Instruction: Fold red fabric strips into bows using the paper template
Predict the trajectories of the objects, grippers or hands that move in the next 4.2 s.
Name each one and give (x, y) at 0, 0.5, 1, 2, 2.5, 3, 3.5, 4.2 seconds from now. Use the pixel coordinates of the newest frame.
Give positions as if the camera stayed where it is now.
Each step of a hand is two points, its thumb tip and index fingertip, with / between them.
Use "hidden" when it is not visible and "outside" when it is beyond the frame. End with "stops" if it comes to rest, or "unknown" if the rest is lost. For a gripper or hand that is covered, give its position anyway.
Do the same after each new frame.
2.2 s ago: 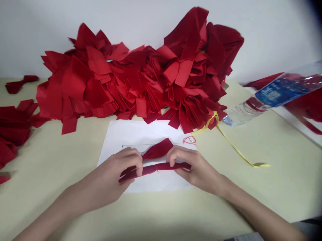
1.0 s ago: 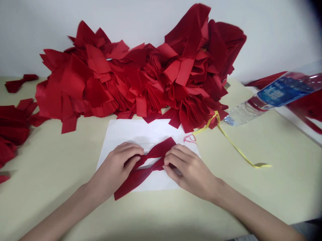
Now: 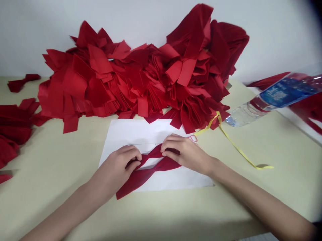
red fabric bow: (148, 156) (148, 155) (149, 158) (149, 157) (152, 164) (151, 161) (153, 159) (152, 157)
left hand: (136, 159)/(139, 164) (137, 159)/(137, 158) (139, 161)/(134, 161) (138, 161)/(137, 156) (144, 162)/(143, 162) (140, 162)/(137, 164) (133, 164)/(128, 162) (130, 170)/(126, 166)
right hand: (165, 151)/(163, 155) (165, 147)/(158, 137) (168, 145)/(167, 144) (172, 146)/(169, 137) (164, 161)/(160, 155) (165, 157)/(162, 154) (172, 152)/(167, 143) (170, 149)/(165, 139)

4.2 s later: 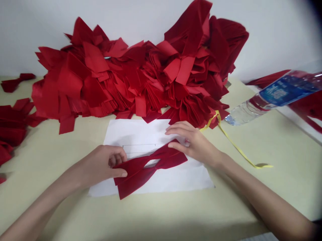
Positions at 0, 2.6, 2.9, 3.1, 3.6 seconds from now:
right hand: (168, 150)/(163, 139) (193, 174)/(185, 168) (195, 174)/(187, 168) (190, 177)/(183, 170) (189, 177)/(182, 171)

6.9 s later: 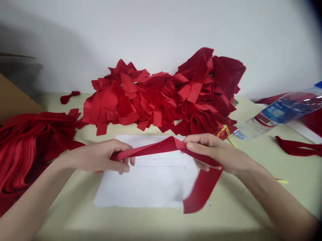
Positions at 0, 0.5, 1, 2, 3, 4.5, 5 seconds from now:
red fabric strip: (171, 144) (191, 160) (186, 177) (164, 134) (164, 149) (159, 152) (160, 143)
left hand: (129, 167)/(129, 166) (129, 150)/(131, 149) (161, 175)/(160, 174) (116, 141)/(108, 143) (163, 168)/(164, 165) (128, 143)/(129, 139) (132, 142)/(131, 140)
right hand: (186, 147)/(189, 158) (205, 164)/(192, 155) (197, 182)/(182, 167) (224, 130)/(231, 129) (166, 176)/(164, 172) (186, 158)/(183, 164) (192, 139)/(192, 144)

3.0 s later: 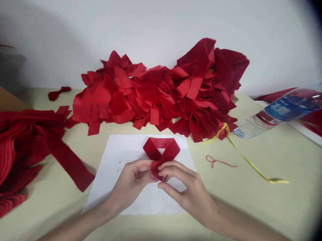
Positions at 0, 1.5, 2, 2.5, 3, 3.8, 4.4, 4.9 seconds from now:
red fabric strip: (161, 151) (155, 154) (157, 144) (156, 144) (156, 145) (164, 168) (146, 157) (160, 156)
left hand: (160, 172)/(161, 168) (121, 145)/(122, 140) (125, 143)/(125, 140) (126, 142)/(125, 142) (126, 144)/(126, 141) (156, 178)/(151, 177) (82, 157)/(81, 152) (126, 150)/(127, 142)
right hand: (162, 182)/(161, 177) (185, 160)/(182, 166) (191, 139)/(192, 144) (190, 138)/(192, 144) (188, 139)/(195, 146) (165, 183)/(166, 181) (207, 143)/(212, 144) (197, 141)/(198, 142)

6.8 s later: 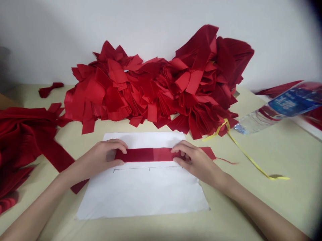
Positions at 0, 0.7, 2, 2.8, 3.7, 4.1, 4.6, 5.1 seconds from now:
red fabric strip: (151, 155) (154, 154) (144, 155) (144, 155) (144, 155) (147, 154) (148, 155) (150, 156)
left hand: (125, 160)/(126, 156) (125, 163)/(126, 159) (126, 159)/(126, 158) (126, 160)/(125, 158) (126, 160)/(126, 158) (127, 160)/(126, 159) (118, 141)/(119, 141) (148, 151)/(150, 158)
right hand: (177, 157)/(173, 156) (205, 150)/(204, 153) (159, 158)/(155, 157) (160, 159)/(156, 156) (160, 159)/(155, 158) (171, 137)/(162, 139) (177, 153)/(173, 154) (160, 158)/(157, 162)

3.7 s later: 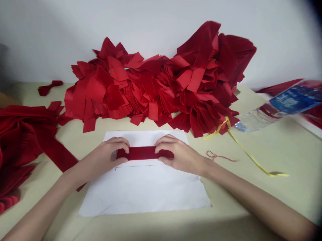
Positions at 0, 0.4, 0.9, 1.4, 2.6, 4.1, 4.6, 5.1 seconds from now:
red fabric strip: (146, 153) (149, 152) (149, 153) (152, 154) (156, 145) (151, 143) (152, 147) (153, 147)
left hand: (128, 158)/(127, 156) (128, 158)/(128, 157) (120, 139)/(121, 140) (149, 149)/(152, 156) (151, 148)/(154, 153) (148, 156)/(157, 156) (152, 143)/(154, 147) (152, 141)/(153, 144)
right hand: (161, 157)/(156, 156) (173, 135)/(164, 137) (179, 151)/(174, 151) (162, 155)/(159, 160) (183, 151)/(178, 152) (133, 133)/(127, 137) (159, 148)/(155, 152) (159, 143)/(158, 144)

